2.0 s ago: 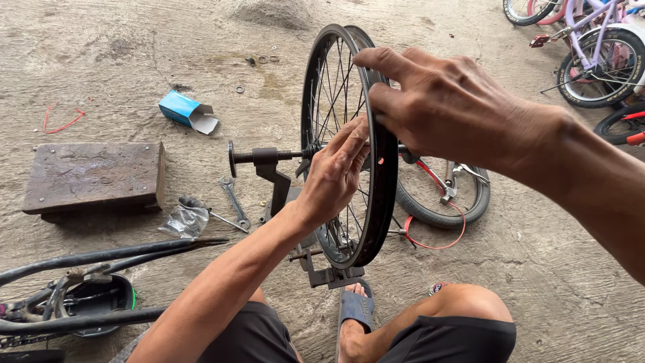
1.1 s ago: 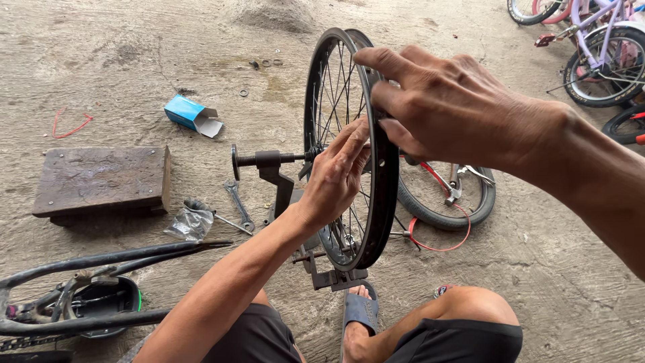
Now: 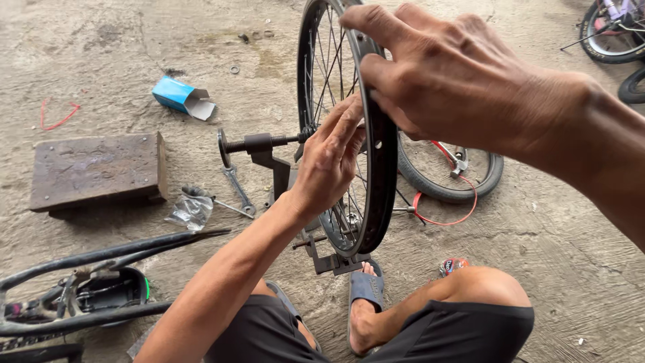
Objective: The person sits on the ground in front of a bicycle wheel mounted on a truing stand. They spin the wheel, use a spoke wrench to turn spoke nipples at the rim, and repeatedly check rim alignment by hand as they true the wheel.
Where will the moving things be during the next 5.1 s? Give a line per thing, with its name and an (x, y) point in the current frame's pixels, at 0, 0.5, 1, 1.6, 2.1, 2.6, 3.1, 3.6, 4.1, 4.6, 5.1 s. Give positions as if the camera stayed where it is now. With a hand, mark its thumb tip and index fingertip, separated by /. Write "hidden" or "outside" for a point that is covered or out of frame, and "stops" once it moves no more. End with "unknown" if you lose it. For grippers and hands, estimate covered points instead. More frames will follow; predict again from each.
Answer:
black spoked bicycle wheel: (347, 129) (333, 139) (348, 133) (342, 143) (368, 158) (394, 164) (377, 158) (410, 164) (397, 130) (310, 157) (304, 166)
round silver spoke wrench: hidden hidden hidden hidden hidden hidden hidden (453, 261) (412, 206) (442, 192) (482, 173)
left hand: (373, 119)/(380, 76) (323, 134)/(361, 90) (349, 127)/(371, 95) (358, 144)/(365, 100) (373, 149)/(384, 116) (384, 158)/(390, 124) (376, 163)/(381, 118) (404, 119)/(400, 131) (434, 245)/(435, 233) (381, 250)/(381, 234) (368, 239)/(366, 236)
right hand: (384, 83)/(400, 72) (369, 104)/(387, 82) (384, 93)/(403, 74) (384, 103)/(396, 86) (407, 106)/(434, 90) (419, 109)/(441, 103) (413, 112)/(426, 105) (516, 121)/(509, 118) (414, 204)/(404, 184) (390, 192)/(388, 186) (485, 173)/(478, 162)

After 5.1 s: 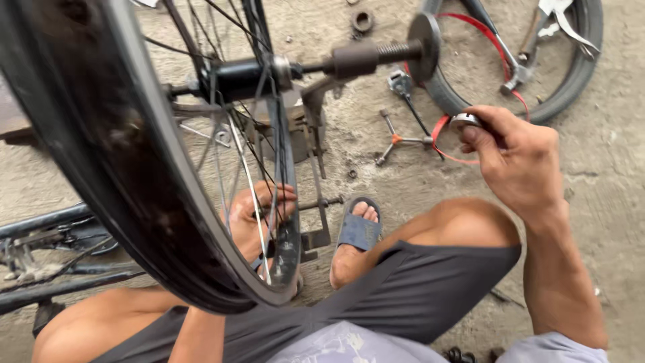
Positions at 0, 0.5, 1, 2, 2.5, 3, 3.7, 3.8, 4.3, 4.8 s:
black spoked bicycle wheel: (197, 106) (205, 103) (211, 110) (212, 101) (202, 103) (208, 106) stops
round silver spoke wrench: (466, 122) (299, 192) (304, 196) (295, 198) (294, 201) (294, 195) stops
left hand: (286, 204)/(289, 196) (273, 192)/(275, 183) (284, 196)/(282, 195) (275, 196)/(274, 199) (277, 199)/(278, 206) (280, 206)/(282, 204) (276, 201)/(281, 189) (276, 198)/(283, 184) (269, 186)/(279, 176) (271, 179)/(280, 170)
right hand: (465, 125)/(460, 107) (301, 190)/(301, 179) (313, 192)/(304, 178) (307, 192)/(292, 180) (303, 199)/(291, 187) (306, 200)/(302, 191) (302, 211)/(296, 196) (299, 207)/(295, 190) (302, 194)/(289, 182) (304, 190)/(291, 181)

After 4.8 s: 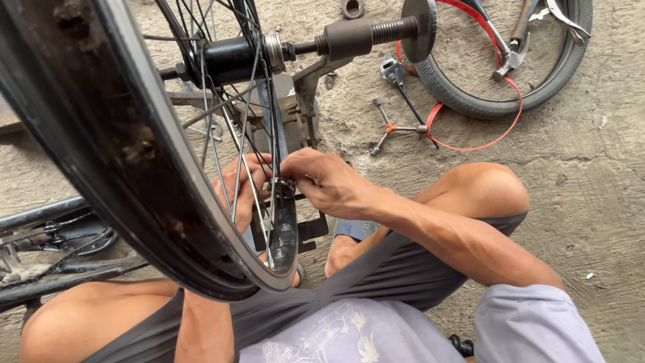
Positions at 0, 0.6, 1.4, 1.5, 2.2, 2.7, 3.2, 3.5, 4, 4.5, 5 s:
left hand: (262, 171)/(271, 161) (269, 185)/(272, 182) (265, 170)/(267, 171) (262, 171)/(265, 165) (271, 180)/(266, 165) (285, 185)/(268, 158) (287, 187)/(267, 172) (281, 184)/(273, 175) (285, 190)/(270, 176) stops
right hand: (297, 181)/(283, 173) (294, 186)/(283, 170) (291, 185)/(283, 171) (295, 183)/(281, 173) (297, 188)/(287, 170) (295, 194)/(282, 174) (296, 190)/(294, 174) (297, 191)/(286, 175) (296, 186)/(290, 175) (296, 195)/(286, 179) (295, 182)/(290, 173)

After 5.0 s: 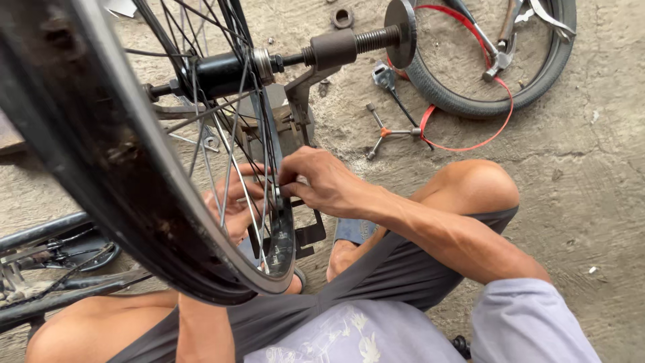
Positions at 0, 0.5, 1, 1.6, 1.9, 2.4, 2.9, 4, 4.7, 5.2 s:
black spoked bicycle wheel: (186, 106) (188, 106) (187, 108) (187, 106) (183, 105) (188, 105) (190, 106) (188, 109) (218, 93) (221, 113)
round silver spoke wrench: (276, 194) (276, 194) (275, 198) (278, 196) (284, 192) (277, 196) (310, 147) (304, 146) (321, 139) (304, 180)
left hand: (279, 199)/(267, 187) (273, 195)/(266, 182) (272, 199)/(266, 191) (268, 202)/(267, 193) (285, 196)/(268, 181) (268, 208)/(272, 189) (266, 194)/(263, 198) (135, 265)/(149, 250) (206, 224)/(231, 207) (226, 198)/(229, 144)
right hand: (288, 190)/(282, 181) (290, 203)/(278, 186) (292, 195)/(289, 185) (291, 192)/(289, 182) (294, 198)/(274, 185) (286, 196)/(276, 183) (314, 146)/(310, 135) (309, 146)/(306, 136) (321, 140)/(317, 132) (298, 178)/(290, 171)

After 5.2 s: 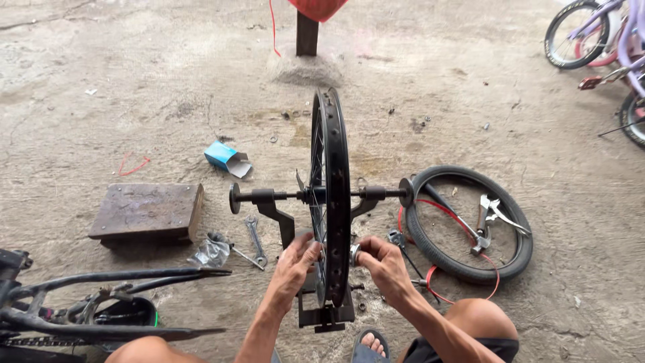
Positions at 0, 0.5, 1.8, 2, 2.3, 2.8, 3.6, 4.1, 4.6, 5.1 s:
left hand: (326, 231)/(319, 220) (321, 231)/(328, 224) (331, 244)/(333, 243) (332, 249)/(334, 256) (311, 201)/(317, 199) (330, 248)/(331, 240) (323, 236)/(319, 224) (323, 227)/(331, 222) (329, 245)/(322, 228) (332, 244)/(326, 236)

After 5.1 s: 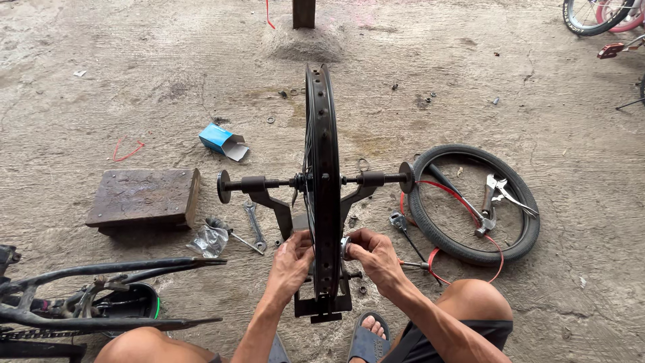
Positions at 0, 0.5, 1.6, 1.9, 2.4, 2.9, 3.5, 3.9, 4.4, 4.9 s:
black spoked bicycle wheel: (322, 182) (321, 180) (285, 192) (306, 182) (278, 200) (300, 185) (288, 190) (277, 195) (281, 197) (283, 199)
round silver spoke wrench: (346, 248) (343, 246) (352, 247) (348, 241) (345, 235) (343, 237) (344, 236) (342, 238) (336, 264) (324, 270)
left hand: (325, 237)/(320, 227) (312, 219)/(318, 225) (312, 260)/(317, 263) (292, 236)/(298, 233) (309, 251)/(318, 244) (311, 256)/(304, 243) (320, 250)/(304, 227) (300, 246)/(296, 231) (298, 256)/(303, 248) (317, 275)/(320, 264)
right hand: (345, 243)/(340, 239) (341, 242)/(334, 239) (356, 246)/(353, 240) (353, 240)/(349, 233) (348, 234)/(345, 228) (348, 236)/(344, 230) (347, 235)/(343, 230) (346, 237)/(343, 231) (342, 266)/(341, 261) (328, 276)/(335, 271)

